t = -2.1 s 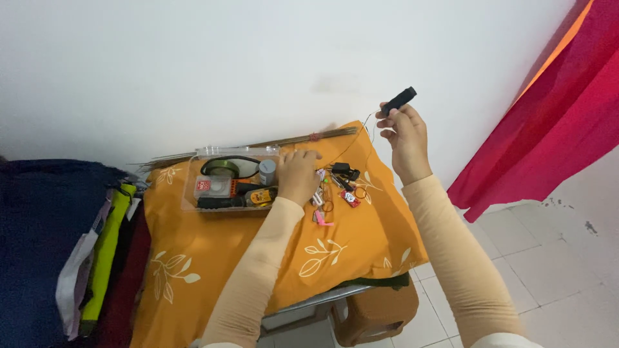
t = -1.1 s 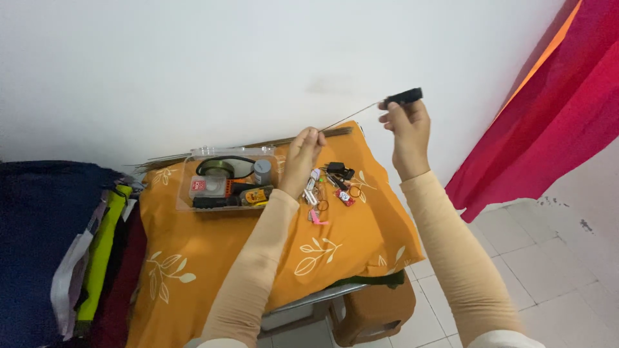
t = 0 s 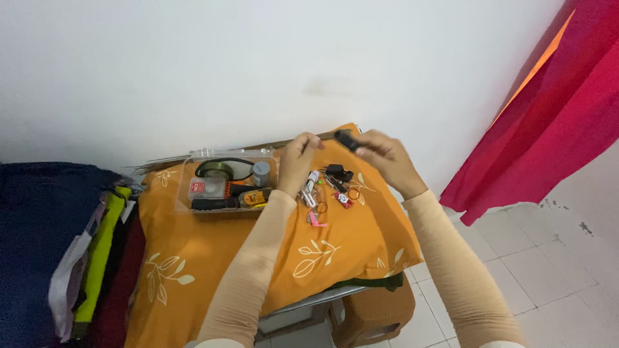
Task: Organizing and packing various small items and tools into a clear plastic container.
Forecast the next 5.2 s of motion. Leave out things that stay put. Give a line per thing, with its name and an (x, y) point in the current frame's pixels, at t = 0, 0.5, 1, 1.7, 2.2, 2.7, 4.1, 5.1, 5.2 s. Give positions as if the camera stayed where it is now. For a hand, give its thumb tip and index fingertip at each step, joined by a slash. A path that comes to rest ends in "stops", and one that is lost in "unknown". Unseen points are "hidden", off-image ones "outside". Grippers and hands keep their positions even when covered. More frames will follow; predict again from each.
black thread spool: (347, 141) (337, 172) (342, 174) (353, 137) (355, 148) (349, 171) (248, 166) (258, 178) (258, 178)
clear plastic container: (226, 183) (226, 183) (226, 183) (226, 183) (226, 183) (226, 183) (226, 183) (246, 182) (247, 182)
left hand: (316, 138)/(321, 147) (331, 145)/(332, 148) (336, 150)/(331, 154) (340, 156)/(338, 155) (345, 159)/(340, 159) (345, 158)/(340, 159) (223, 163)/(222, 157) (196, 173)/(187, 156) (198, 177)/(188, 157)
right hand: (355, 157)/(348, 151) (350, 176)/(343, 166) (352, 172)/(347, 164) (363, 148)/(356, 144) (367, 153)/(361, 148) (360, 170)/(356, 167) (249, 162)/(243, 152) (286, 155)/(291, 147) (319, 152)/(322, 148)

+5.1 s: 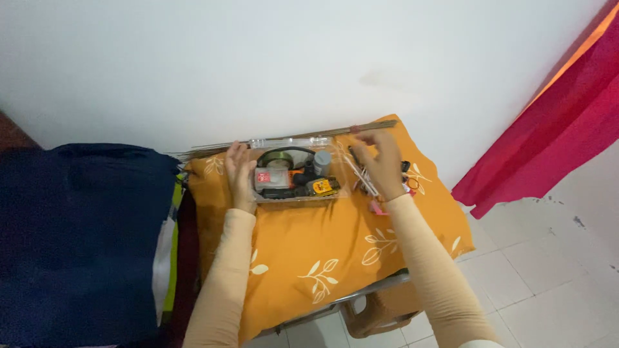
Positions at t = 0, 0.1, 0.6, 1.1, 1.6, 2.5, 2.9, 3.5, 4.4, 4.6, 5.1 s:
pink keychain: (377, 208) (377, 208) (377, 208) (377, 208) (377, 208) (377, 208) (377, 208) (377, 208) (392, 188) (389, 180) (344, 162)
red and white charm: (387, 189) (387, 189) (387, 189) (387, 189) (387, 189) (387, 189) (382, 183) (388, 183) (404, 178) (403, 170) (359, 158)
left hand: (249, 161)/(236, 142) (249, 164)/(236, 144) (247, 158)/(238, 149) (249, 171)/(249, 157) stops
right hand: (354, 146)/(358, 137) (382, 144)/(384, 140) (378, 158)/(380, 152) (389, 154)/(382, 155) (385, 155)/(378, 157) (391, 141)/(387, 139) (380, 186)/(383, 179) (389, 185)/(389, 186) (391, 187)/(395, 162) (393, 175)/(397, 169) (346, 158)/(348, 158)

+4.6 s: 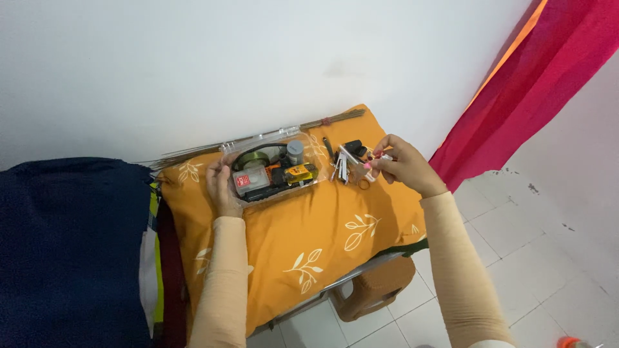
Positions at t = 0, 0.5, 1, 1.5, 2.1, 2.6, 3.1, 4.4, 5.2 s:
pink keychain: (369, 166) (326, 153) (309, 177) hidden hidden (309, 182) (309, 182) (309, 182) hidden
red and white charm: (380, 156) (337, 148) (313, 169) hidden hidden (290, 186) stops
thin white stick: (350, 157) (350, 157) (350, 157) (350, 157) (350, 157) (350, 155) (314, 141) (305, 184) (305, 184)
coiled white cable: (341, 166) (341, 166) (341, 166) (341, 166) (341, 166) (341, 166) (341, 166) (341, 157) (269, 153)
right hand: (373, 161)/(376, 155) (328, 149)/(330, 149) (309, 177)/(306, 174) (305, 188)/(307, 189) (294, 184)/(287, 177) (351, 162)/(359, 157) (330, 150)/(328, 141) (329, 164)/(349, 152) (270, 158)/(267, 145)

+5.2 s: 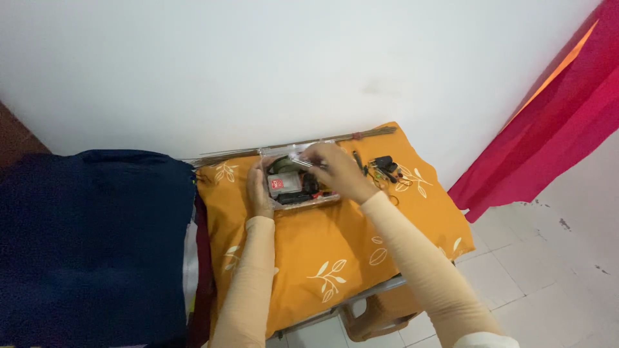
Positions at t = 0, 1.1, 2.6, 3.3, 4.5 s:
clear plastic container: (305, 176) (307, 175) (317, 174) stops
black charger plug: (384, 161) hidden (388, 172) (384, 151) (298, 179)
left hand: (257, 170)/(266, 158) (261, 170)/(271, 158) (276, 168)/(286, 155) stops
right hand: (309, 165)/(308, 153) (381, 143)/(376, 133) (388, 175)/(390, 164) (385, 159)/(389, 144) (398, 164)/(405, 161)

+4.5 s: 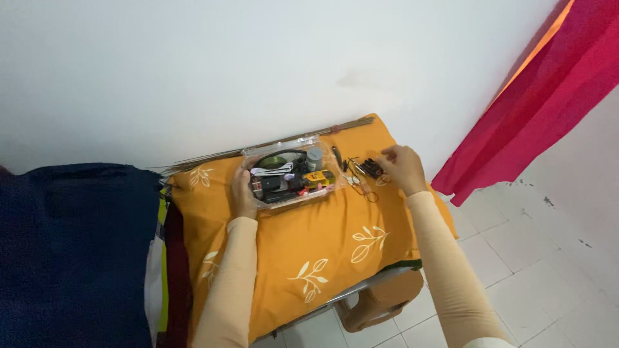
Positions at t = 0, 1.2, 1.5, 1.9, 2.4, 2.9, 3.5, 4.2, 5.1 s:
black binder clip: (372, 165) (301, 159) (326, 156) (329, 161) (325, 165) hidden hidden hidden hidden
black and silver nail clipper: (364, 168) (364, 168) (364, 168) (364, 168) (364, 168) (364, 168) (364, 169) (366, 171) (371, 157)
left hand: (245, 171)/(257, 159) (248, 176)/(245, 163) stops
right hand: (377, 158)/(384, 153) (305, 162)/(305, 155) (332, 156)/(334, 147) (331, 151)/(337, 150) (326, 161)/(327, 157) (383, 159)/(387, 156) (366, 174)/(375, 168) (371, 169)/(376, 167) (369, 161)/(373, 156)

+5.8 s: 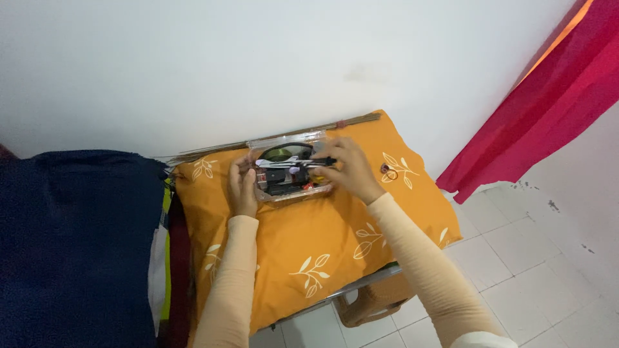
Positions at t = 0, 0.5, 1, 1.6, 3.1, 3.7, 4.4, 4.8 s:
black and silver nail clipper: (317, 162) (301, 185) stops
right hand: (317, 172)/(317, 157) (310, 187)/(307, 177) (338, 151)/(332, 152) (369, 151)/(373, 149) (375, 152)/(365, 153) (382, 149)/(378, 143) (393, 157)/(393, 156) (369, 163)/(372, 158)

